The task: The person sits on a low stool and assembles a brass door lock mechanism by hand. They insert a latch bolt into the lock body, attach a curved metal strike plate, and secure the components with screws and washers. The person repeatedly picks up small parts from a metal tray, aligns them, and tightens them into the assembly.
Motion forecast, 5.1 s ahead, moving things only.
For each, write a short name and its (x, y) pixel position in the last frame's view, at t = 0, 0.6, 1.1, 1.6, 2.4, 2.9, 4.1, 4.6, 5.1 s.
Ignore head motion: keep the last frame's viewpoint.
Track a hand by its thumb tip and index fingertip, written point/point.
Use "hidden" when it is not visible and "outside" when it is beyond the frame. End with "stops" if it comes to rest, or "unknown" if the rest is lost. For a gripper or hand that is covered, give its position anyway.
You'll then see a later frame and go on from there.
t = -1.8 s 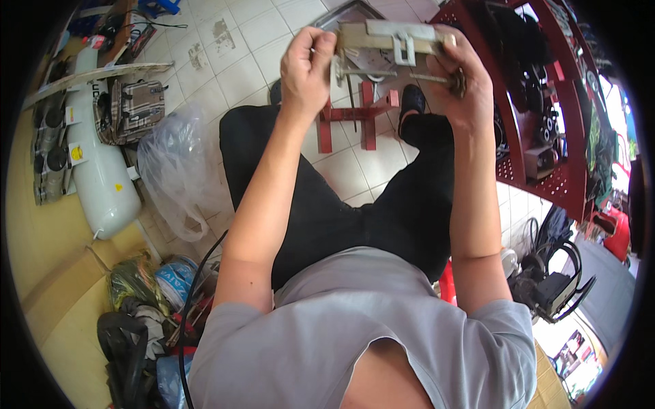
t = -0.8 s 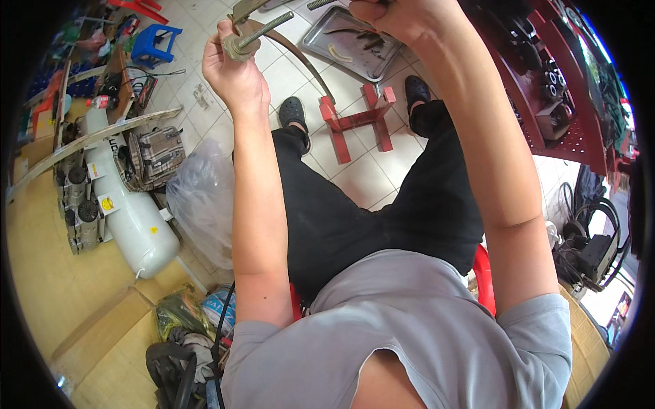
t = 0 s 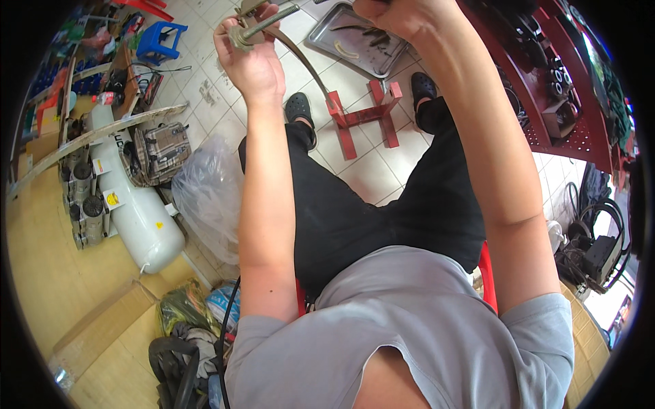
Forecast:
brass bracket assembly with threaded knobs and attached arm: (264, 8) (307, 31) (330, 47) (331, 47) (330, 43) (344, 46) (385, 41) (397, 41) (398, 42)
left hand: (223, 24)/(238, 7) (301, 52)/(311, 51) (333, 67)/(343, 64) (332, 71)/(344, 67) (326, 67)/(342, 62) (331, 64)/(344, 63) (350, 56)/(347, 47) (358, 61)/(348, 38) (355, 59)/(349, 38)
right hand: outside outside/(341, 7) (344, 63)/(344, 55) (342, 67)/(347, 60) (339, 63)/(346, 60) (344, 58)/(350, 56) (352, 42)/(353, 47) (371, 45)/(370, 52) (369, 41)/(363, 46)

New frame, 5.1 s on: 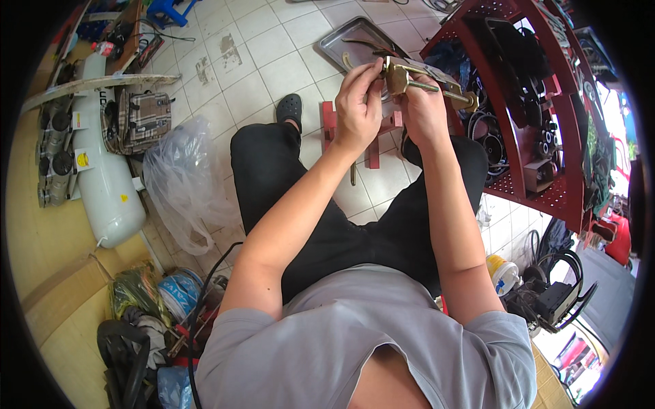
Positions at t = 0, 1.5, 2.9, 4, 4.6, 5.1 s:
brass bracket assembly with threaded knobs and attached arm: (425, 80) (427, 82) (427, 84) (358, 64) (327, 64) (324, 72)
left hand: (378, 82)/(380, 62) (395, 86)/(392, 69) (402, 85)/(400, 67) (335, 56)/(335, 65) (302, 59)/(302, 64) (295, 63)/(298, 68)
right hand: (398, 71)/(390, 73) (405, 76)/(399, 75) (415, 85)/(409, 79) (384, 67)/(376, 67) (410, 62)/(413, 63) (392, 60)/(400, 63)

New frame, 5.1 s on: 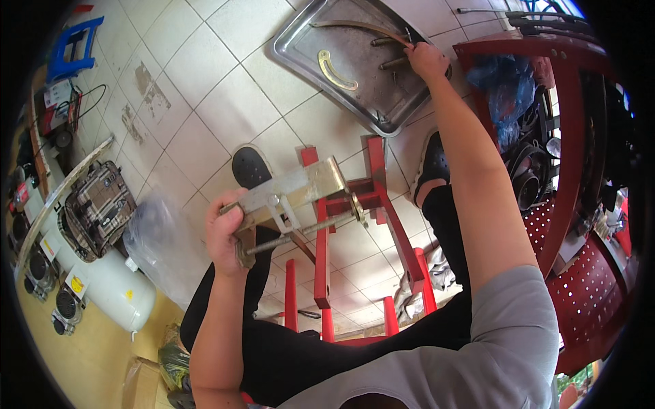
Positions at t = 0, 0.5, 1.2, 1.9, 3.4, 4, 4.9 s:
brass bracket assembly with threaded knobs and attached arm: (290, 198) (259, 172) (300, 163) (361, 186) (335, 170) (324, 161) (299, 154)
long curved brass arm with bent rod: (365, 26) (457, 75) (446, 162) (415, 189) (372, 152) (378, 149) (360, 144)
left hand: (230, 209)/(239, 204) (211, 185)/(215, 196) (246, 169)/(246, 180) (327, 171)/(337, 168) (284, 169)/(285, 183) (277, 159)/(273, 176) (254, 157)/(251, 175)
right hand: (406, 51)/(418, 52) (489, 147)/(483, 148) (417, 174)/(417, 184) (430, 152)/(426, 164) (370, 169)/(368, 166) (375, 171)/(365, 162) (369, 171)/(362, 160)

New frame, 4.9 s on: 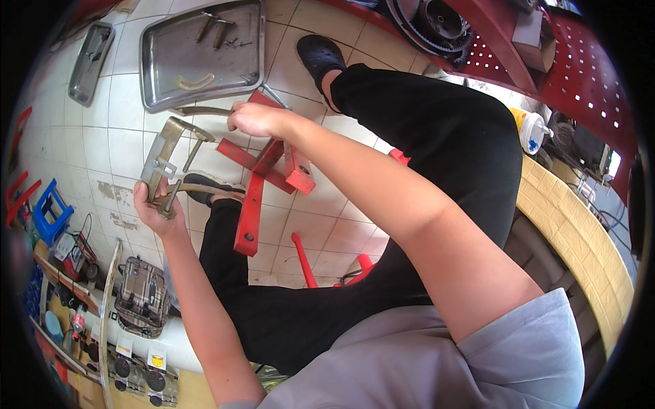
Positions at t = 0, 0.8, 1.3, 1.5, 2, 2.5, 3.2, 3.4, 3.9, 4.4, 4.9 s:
brass bracket assembly with threaded knobs and attached arm: (166, 162) (170, 156) (146, 141) (164, 141) (186, 147) (184, 148) (184, 144) (186, 142) (186, 142) (189, 142) (196, 138)
long curved brass arm with bent rod: (229, 112) (249, 97) (243, 88) (230, 86) (251, 102) (251, 114) (254, 112) (256, 109) (257, 110) (257, 108) (262, 107)
left hand: (140, 185)/(148, 195) (144, 182)/(151, 189) (130, 175)/(141, 182) (137, 171)/(148, 172) (158, 166)/(171, 175) (158, 170)/(171, 179) (159, 165)/(172, 174) (160, 164)/(175, 166) (159, 160)/(173, 168) (163, 160)/(178, 166) (168, 159)/(184, 154)
right hand: (227, 127)/(231, 122) (247, 110)/(250, 111) (241, 101)/(243, 104) (223, 91)/(225, 97) (241, 124)/(250, 123) (246, 130)/(258, 133) (250, 126)/(261, 128) (251, 122)/(263, 126) (250, 117)/(260, 123) (239, 109)/(243, 111) (241, 108)/(248, 110)

